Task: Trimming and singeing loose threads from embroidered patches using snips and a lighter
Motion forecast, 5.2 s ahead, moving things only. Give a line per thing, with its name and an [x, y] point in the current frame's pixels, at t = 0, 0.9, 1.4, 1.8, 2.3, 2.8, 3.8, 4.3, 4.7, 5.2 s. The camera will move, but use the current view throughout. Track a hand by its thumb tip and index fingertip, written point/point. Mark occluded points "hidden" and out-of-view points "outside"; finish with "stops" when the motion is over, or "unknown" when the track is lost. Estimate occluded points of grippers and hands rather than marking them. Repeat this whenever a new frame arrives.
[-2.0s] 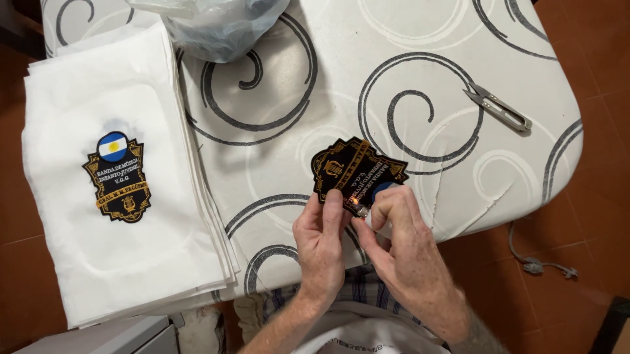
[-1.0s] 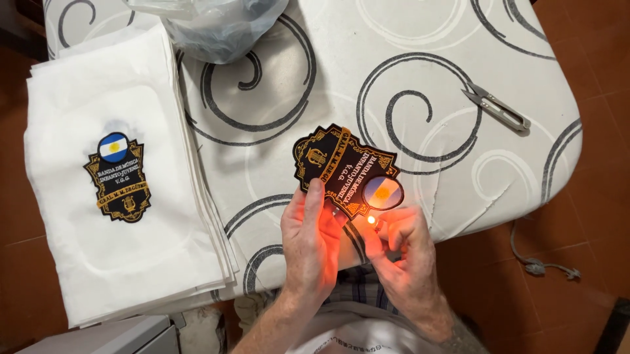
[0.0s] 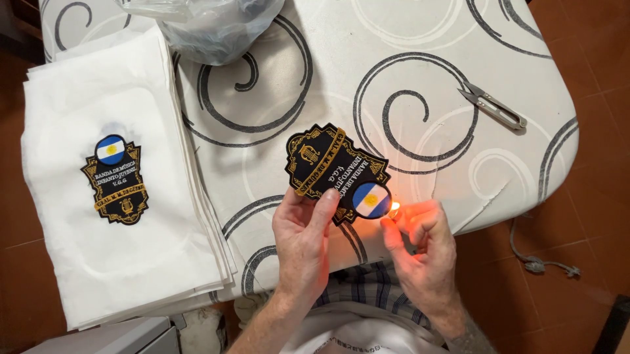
cut-out black and gold embroidered patch: [337, 174] [345, 172] [349, 175] [345, 168] [356, 173] [360, 178] [361, 180] [363, 188] [361, 191] [365, 196]
white lighter with red button: [404, 224] [413, 244] [428, 218] [417, 224] [400, 225] [398, 224] [404, 228] [414, 234] [408, 226] [404, 221]
left hand: [334, 194]/[326, 170] [343, 196]/[338, 168] [355, 209]/[350, 186] [348, 201]/[349, 189] [353, 203]/[354, 186] [354, 206]/[352, 184] [346, 207]/[336, 176] [345, 204]/[333, 173] [345, 206]/[337, 176] [348, 208]/[342, 176]
right hand: [386, 226]/[414, 245] [367, 232]/[374, 229] [427, 223]/[404, 210] [400, 228]/[423, 239] [383, 233]/[408, 242] [384, 230]/[413, 241] [390, 233]/[421, 246] [393, 230]/[416, 238] [393, 232]/[417, 240] [393, 226]/[416, 234]

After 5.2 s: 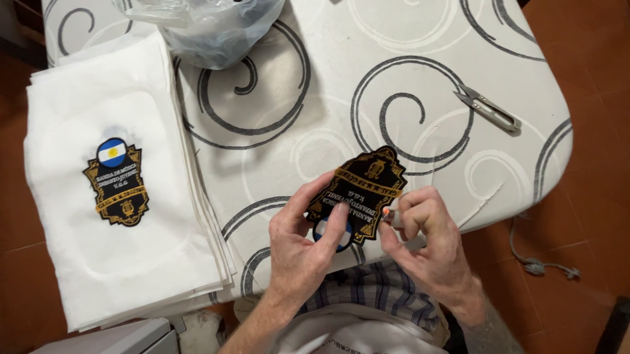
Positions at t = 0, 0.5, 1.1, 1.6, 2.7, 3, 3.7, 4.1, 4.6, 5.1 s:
cut-out black and gold embroidered patch: [359, 196] [358, 197] [356, 200] [368, 201] [372, 238] [370, 241] [366, 235] [367, 227] [338, 203] [334, 193]
white lighter with red button: [399, 220] [410, 221] [434, 213] [443, 229] [435, 226] [436, 235] [444, 241] [445, 243] [430, 228] [357, 212]
left hand: [343, 207]/[336, 177] [343, 207]/[336, 176] [344, 209]/[335, 178] [340, 209]/[336, 184] [336, 228]/[339, 203] [339, 238]/[352, 231] [325, 228]/[345, 217] [339, 236]/[353, 246] [330, 231]/[339, 223] [331, 221]/[332, 210]
right hand: [387, 226]/[410, 233] [392, 225]/[415, 233] [410, 218]/[443, 221] [408, 211]/[407, 228] [408, 208]/[405, 227] [415, 213]/[415, 234] [417, 224]/[407, 236] [423, 227]/[417, 235] [424, 204]/[428, 183] [367, 219]/[385, 217]

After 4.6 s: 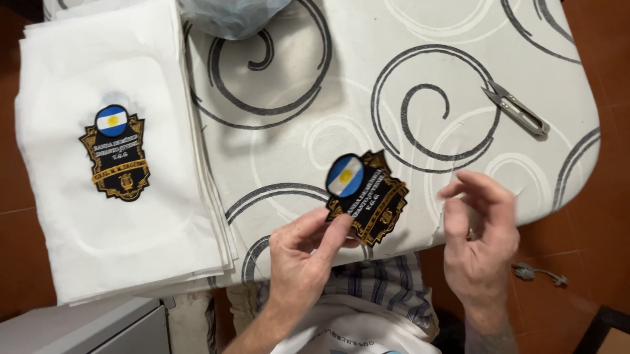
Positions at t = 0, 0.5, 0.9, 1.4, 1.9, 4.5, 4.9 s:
cut-out black and gold embroidered patch: [367, 197] [367, 186] [370, 186] [372, 191] [377, 202] outside outside
white lighter with red button: [472, 234] [402, 210] [391, 209] [418, 220] [444, 230] [497, 40] [497, 40]
white backing sheet with embroidered patch: [116, 154] [116, 154] [116, 154] [116, 154] [116, 154] [167, 238] [386, 227]
left hand: [348, 225]/[357, 217] [352, 214]/[353, 203] [357, 214]/[362, 204] [351, 209]/[357, 206] [344, 207]/[352, 211] [24, 269]/[27, 241] [292, 231]/[286, 199]
right hand: [449, 204]/[455, 182] [387, 215]/[410, 215] [379, 218]/[401, 219] [363, 236]/[377, 197] [405, 215]/[405, 203] unknown

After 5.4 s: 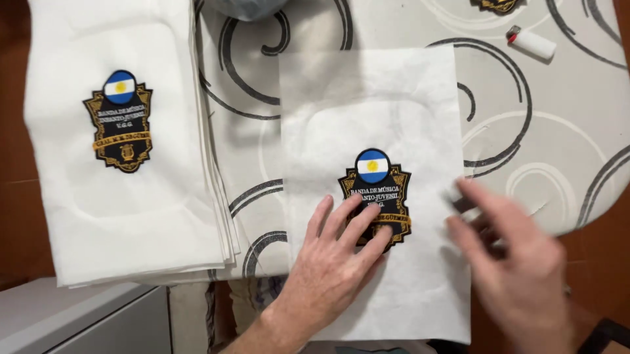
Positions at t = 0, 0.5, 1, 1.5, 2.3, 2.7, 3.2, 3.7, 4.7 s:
metal thread snips: [472, 218] [421, 211] [419, 208] [421, 209] [402, 216] [398, 212] [421, 244] [428, 223] [411, 188]
white backing sheet with embroidered patch: [375, 202] [372, 191] [373, 194] [373, 194] [373, 194] [373, 194] [373, 194] [373, 194] [362, 208]
left hand: [383, 257]/[386, 231] [393, 231]/[391, 197] [372, 199]/[378, 205] [386, 189]/[381, 196] [377, 193]/[374, 194] [380, 195]/[373, 196] outside unknown
right hand: [451, 224]/[461, 180] [408, 214]/[418, 186] [408, 214]/[418, 186] [407, 213]/[416, 187] [389, 221]/[393, 195] [388, 218]/[386, 197] [409, 240]/[414, 211] [415, 236]/[423, 200] [404, 200]/[409, 174]

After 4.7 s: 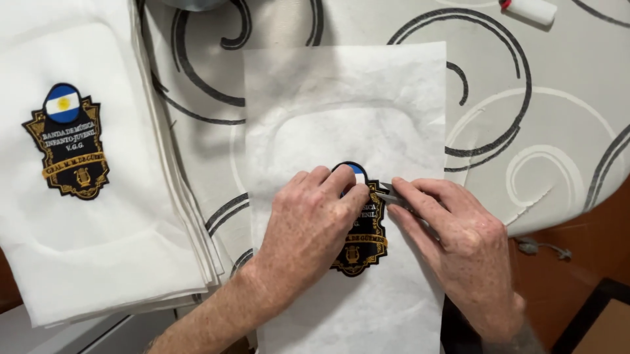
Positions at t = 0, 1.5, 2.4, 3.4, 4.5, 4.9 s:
metal thread snips: [397, 199] [387, 194] [393, 199] [404, 197] [416, 203] [397, 197]
left hand: [347, 198]/[351, 195] [353, 231]/[372, 208] [363, 203]/[356, 189] [366, 186]/[364, 194] [244, 77]/[251, 64] outside
right hand: [391, 208]/[395, 179] [388, 206]/[378, 182] [394, 209]/[384, 182] [405, 211]/[396, 183] [414, 214]/[408, 185] [395, 210]/[388, 188]

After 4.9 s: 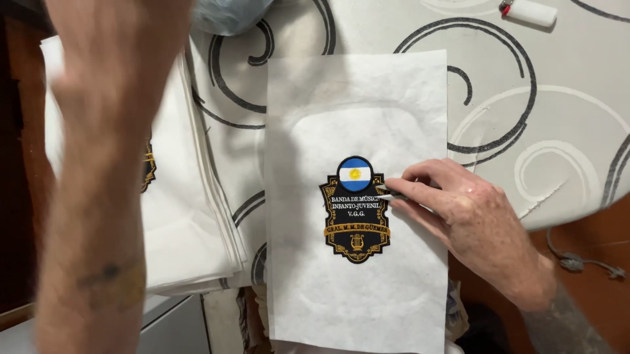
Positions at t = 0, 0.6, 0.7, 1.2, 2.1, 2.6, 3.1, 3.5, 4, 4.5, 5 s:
metal thread snips: [396, 194] [401, 193] [394, 198] [349, 200] [347, 198] [345, 197] [338, 190] [342, 204] [349, 218] [340, 212] [339, 211]
white backing sheet with embroidered patch: [355, 209] [355, 209] [351, 212] [346, 211] [338, 210] [338, 210] [338, 210] [339, 206] [343, 201] stops
left hand: [238, 9]/outside [326, 234]/[318, 202] [327, 238]/[315, 208] [319, 235]/[315, 206] [316, 232]/[314, 206] [317, 232]/[314, 206] [320, 233]/[314, 206] [318, 227]/[307, 219] [326, 238]/[311, 211] [324, 235]/[316, 222] [322, 233]/[314, 222]
right hand: [394, 205]/[388, 186] [397, 205]/[390, 177] [392, 215]/[387, 184] [342, 203]/[338, 176] [342, 202]/[335, 174] [339, 199]/[333, 174] [343, 201]/[335, 175] [346, 215]/[338, 188] [353, 227]/[345, 199] [342, 221]/[335, 194] [341, 222]/[332, 195]

